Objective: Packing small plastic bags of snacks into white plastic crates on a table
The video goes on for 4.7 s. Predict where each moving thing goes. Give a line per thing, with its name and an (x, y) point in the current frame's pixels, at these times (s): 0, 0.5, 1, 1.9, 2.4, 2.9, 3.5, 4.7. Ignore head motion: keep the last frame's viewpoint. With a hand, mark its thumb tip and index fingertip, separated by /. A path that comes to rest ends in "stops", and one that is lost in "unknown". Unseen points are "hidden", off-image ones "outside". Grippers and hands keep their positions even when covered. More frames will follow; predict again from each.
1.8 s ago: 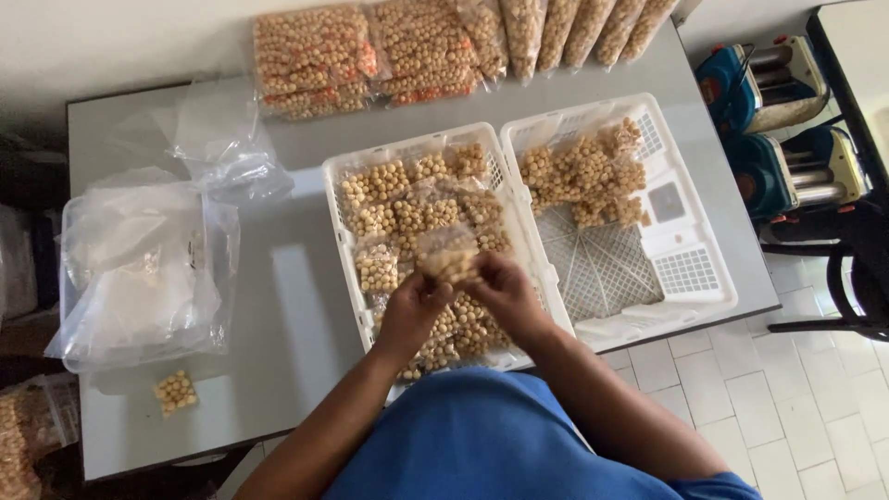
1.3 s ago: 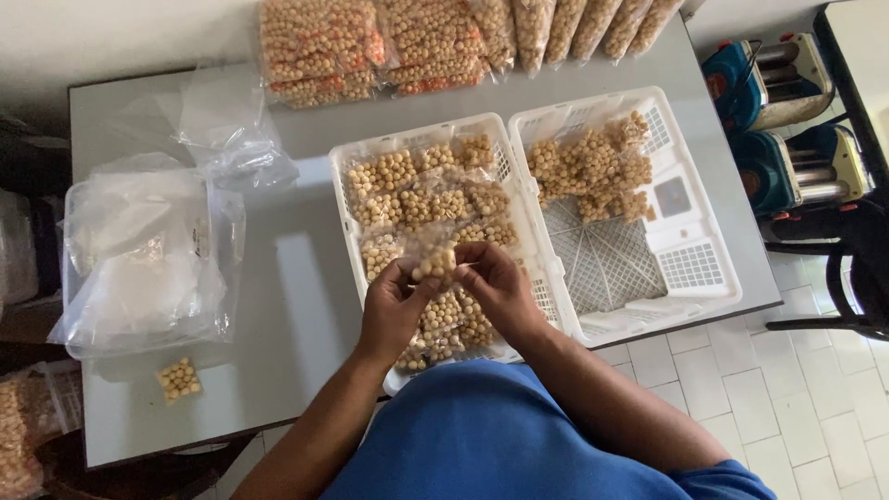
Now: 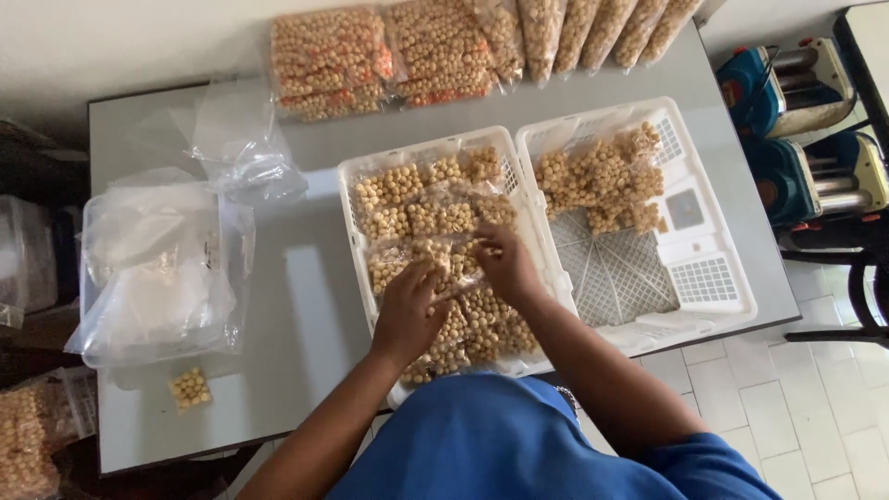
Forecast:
small clear bag of round snacks: hidden hidden (560, 215) (528, 228) (454, 290) (463, 269) (468, 253) (464, 256)
left hand: (451, 300)/(444, 267) (463, 306)/(446, 267) (465, 308)/(450, 267) (493, 291)/(487, 279) (451, 288)/(478, 298) (452, 325)/(444, 307) (471, 286)/(468, 242) (473, 283)/(462, 233)
right hand: (475, 250)/(473, 234) (563, 209)/(566, 216) (549, 217)/(553, 219) (566, 240)/(560, 240) (437, 337)/(455, 280) (462, 271)/(485, 236) (497, 243)/(496, 222) (574, 205)/(573, 204)

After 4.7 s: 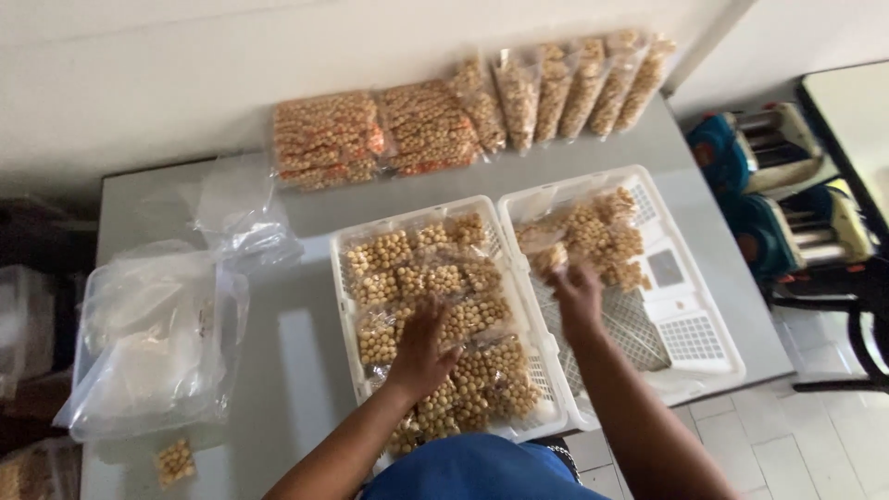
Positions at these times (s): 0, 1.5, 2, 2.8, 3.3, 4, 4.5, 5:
small clear bag of round snacks: (546, 254) (464, 365) (486, 308) stops
small clear bag of round snacks: hidden hidden (564, 264) (556, 257) (554, 326) (389, 383) stops
left hand: (462, 349)/(449, 300) (443, 377)/(461, 369) (455, 373)/(445, 341) (459, 387)/(451, 343) (484, 393)/(470, 346) (399, 413)/(357, 372) (437, 440)/(420, 398) (472, 406)/(448, 380)
right hand: (557, 270)/(557, 269) (450, 386)/(461, 373) (543, 289)/(549, 276) (565, 258)/(561, 264) (566, 332)/(564, 333) (415, 408)/(421, 379) (470, 385)/(466, 373) (537, 294)/(535, 276)

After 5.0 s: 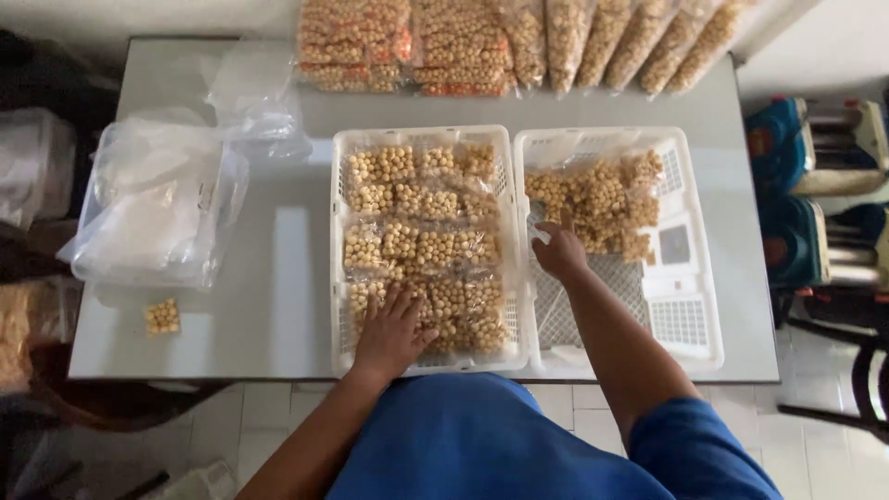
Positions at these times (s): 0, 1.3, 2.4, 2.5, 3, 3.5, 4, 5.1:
small clear bag of round snacks: hidden (514, 286) (406, 293) stops
small clear bag of round snacks: hidden hidden (559, 176) (559, 176) (557, 178) (556, 179) (491, 252) (444, 291)
left hand: (437, 329)/(421, 302) (516, 304)/(509, 306) (414, 317)/(424, 285) (417, 316)/(425, 285) (429, 315)/(428, 278) (431, 316)/(429, 279) (496, 276)/(486, 276) (439, 329)/(457, 295)
right hand: (531, 241)/(534, 224) (530, 299)/(532, 285) (553, 200)/(544, 194) (546, 204)/(542, 191) (536, 215)/(536, 167) (562, 188)/(561, 183) (485, 272)/(500, 270) (453, 313)/(450, 295)

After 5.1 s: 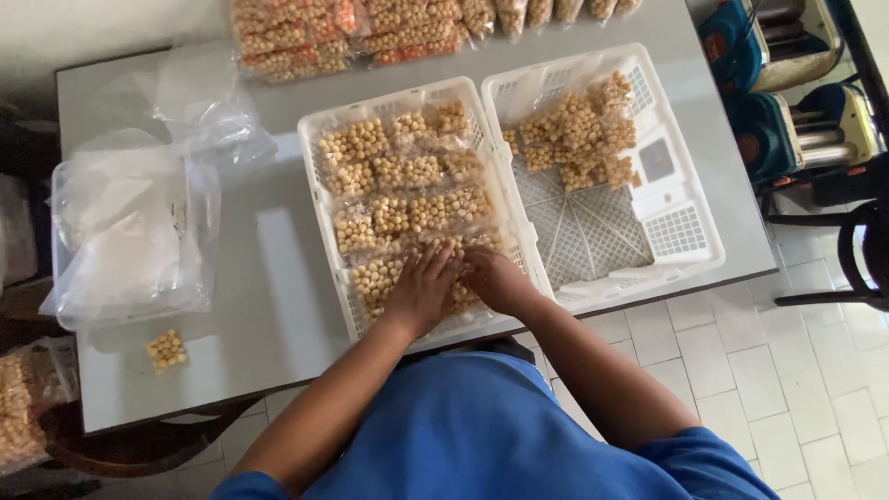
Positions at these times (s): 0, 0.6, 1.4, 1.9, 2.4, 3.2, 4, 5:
small clear bag of round snacks: (576, 174) (579, 146) (574, 148) (458, 227) (452, 232) (449, 257) (483, 241) hidden
small clear bag of round snacks: hidden hidden hidden hidden hidden (596, 173) (611, 153) (502, 232)
left hand: (450, 292)/(460, 255) (459, 285)/(455, 252) (467, 275)/(464, 249) (442, 202)/(470, 242) (441, 261)/(457, 237) (426, 274)/(429, 256) (475, 271)/(476, 242) (487, 260)/(477, 251)
right hand: (459, 274)/(452, 257) (561, 161)/(561, 146) (575, 152)/(587, 131) (461, 248)/(456, 233) (448, 237)/(455, 220) (464, 259)/(463, 248) (583, 175)/(588, 158) (516, 224)/(514, 207)

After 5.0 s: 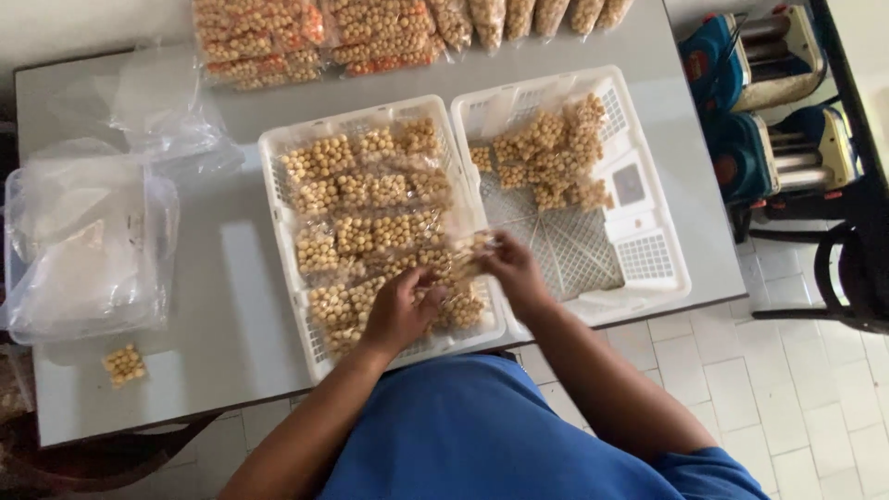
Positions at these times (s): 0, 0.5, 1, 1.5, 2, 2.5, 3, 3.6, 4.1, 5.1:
small clear bag of round snacks: (467, 256) (418, 263) (433, 269) (433, 269) (433, 269) (433, 269) hidden hidden hidden hidden
small clear bag of round snacks: (593, 196) (593, 196) (593, 196) (593, 196) (588, 193) (592, 199) (438, 278) (394, 308) (378, 316) (413, 294)
left hand: (445, 289)/(438, 278) (397, 289)/(414, 283) (383, 305)/(385, 292) (396, 319)/(393, 277) (405, 321)/(401, 281) (401, 310)/(388, 269) (441, 302)/(433, 291) (397, 336)/(386, 345) (357, 314)/(391, 313) (422, 341)/(435, 321)
right hand: (476, 253)/(475, 234) (402, 278)/(408, 265) (460, 289)/(467, 254) (458, 284)/(459, 268) (560, 219)/(569, 201) (579, 208)/(590, 203) (438, 291)/(444, 283) (396, 317)/(403, 316) (359, 322)/(388, 309) (502, 264)/(500, 255)

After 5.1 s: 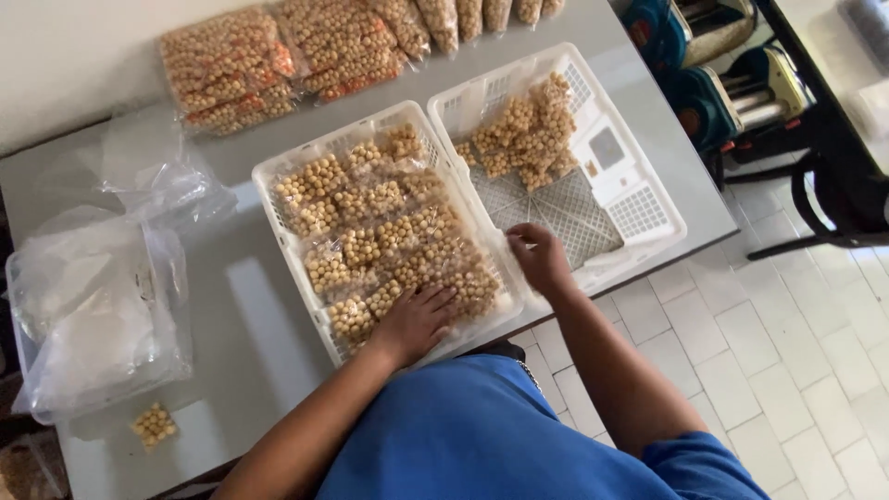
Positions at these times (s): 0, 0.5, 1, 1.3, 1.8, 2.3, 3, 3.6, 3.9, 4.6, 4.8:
small clear bag of round snacks: (561, 162) (563, 144) (566, 142) (537, 179) (404, 290) (405, 311) (406, 306) (415, 292) (414, 282) stops
left hand: (451, 327)/(459, 307) (462, 311)/(464, 295) (453, 306)/(448, 291) (455, 288)/(453, 273) (410, 292)/(415, 306) (398, 325)/(397, 322) (406, 341)/(417, 336) (437, 340)/(437, 327) (440, 331)/(431, 321) (426, 322)/(417, 306) (423, 318)/(416, 300)
right hand: (510, 238)/(507, 231) (547, 168)/(540, 162) (553, 152)/(557, 140) (532, 190)/(539, 161) (431, 312)/(414, 298) (422, 318)/(429, 319) (417, 314)/(425, 311) (505, 235)/(501, 226) (539, 194)/(542, 181) (551, 164)/(557, 156) (554, 179)/(573, 164)

